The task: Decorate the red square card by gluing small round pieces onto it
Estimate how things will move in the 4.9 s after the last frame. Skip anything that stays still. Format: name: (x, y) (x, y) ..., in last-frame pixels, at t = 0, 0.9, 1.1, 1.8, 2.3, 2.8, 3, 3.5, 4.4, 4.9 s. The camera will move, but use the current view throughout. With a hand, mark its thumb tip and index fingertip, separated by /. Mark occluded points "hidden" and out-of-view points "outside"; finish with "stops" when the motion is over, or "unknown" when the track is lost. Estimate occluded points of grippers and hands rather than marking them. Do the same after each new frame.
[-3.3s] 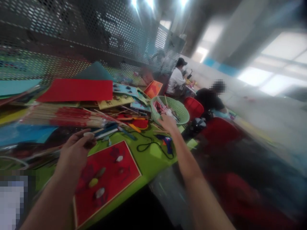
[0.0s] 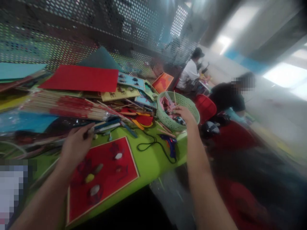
right hand: (173, 111)/(173, 110) (98, 124)/(99, 122) (99, 123)/(97, 121) (102, 128)/(110, 132) (105, 128)/(108, 134) (104, 127)/(108, 133) (101, 127)/(107, 133) (100, 127)/(104, 133) (101, 127)/(105, 134) (105, 128)/(109, 134)

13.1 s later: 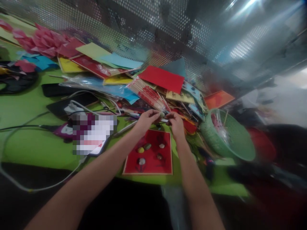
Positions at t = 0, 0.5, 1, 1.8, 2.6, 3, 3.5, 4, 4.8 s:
left hand: (163, 114)/(161, 114) (164, 117)/(162, 116) (164, 116)/(162, 116) (163, 115)/(161, 115) (164, 115)/(162, 115) (165, 116)/(163, 116) (163, 115)/(163, 112) (165, 117)/(164, 113) (165, 120)/(165, 114)
right hand: (169, 118)/(166, 116) (166, 115)/(165, 117) (165, 116)/(165, 117) (165, 116)/(165, 115) (167, 114)/(167, 118) (167, 116)/(167, 125) (163, 117)/(164, 115) (166, 116)/(166, 115) (166, 114)/(166, 119)

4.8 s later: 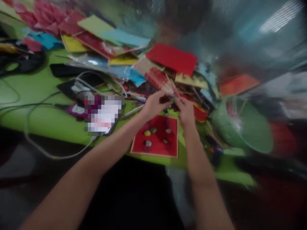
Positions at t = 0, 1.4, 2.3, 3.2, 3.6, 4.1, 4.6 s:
small pale green round piece: (172, 99) (140, 132) (140, 132) (136, 144) (135, 149) (135, 149) (126, 133)
blue hot glue gun: (215, 151) (215, 151) (215, 151) (215, 149) (234, 156) (201, 140) (167, 138)
left hand: (173, 105)/(173, 98) (139, 134)/(142, 129) (140, 134)/(143, 128) (134, 147)/(137, 141) (133, 150)/(136, 146) (132, 150)/(137, 146) (124, 136)/(130, 131)
right hand: (174, 98)/(173, 104) (178, 95)/(172, 103) (189, 94)/(182, 100) (212, 154)/(221, 156) (226, 164)/(231, 161) (204, 152)/(198, 143) (169, 147)/(170, 143)

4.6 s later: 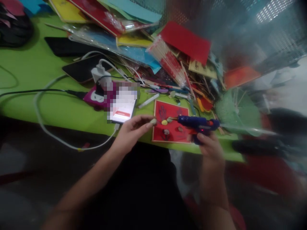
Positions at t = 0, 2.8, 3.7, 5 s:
blue hot glue gun: (199, 125) (189, 124) (188, 125) hidden
right hand: (196, 133)/(192, 130) (183, 130)/(179, 127) (181, 132)/(178, 129) unknown

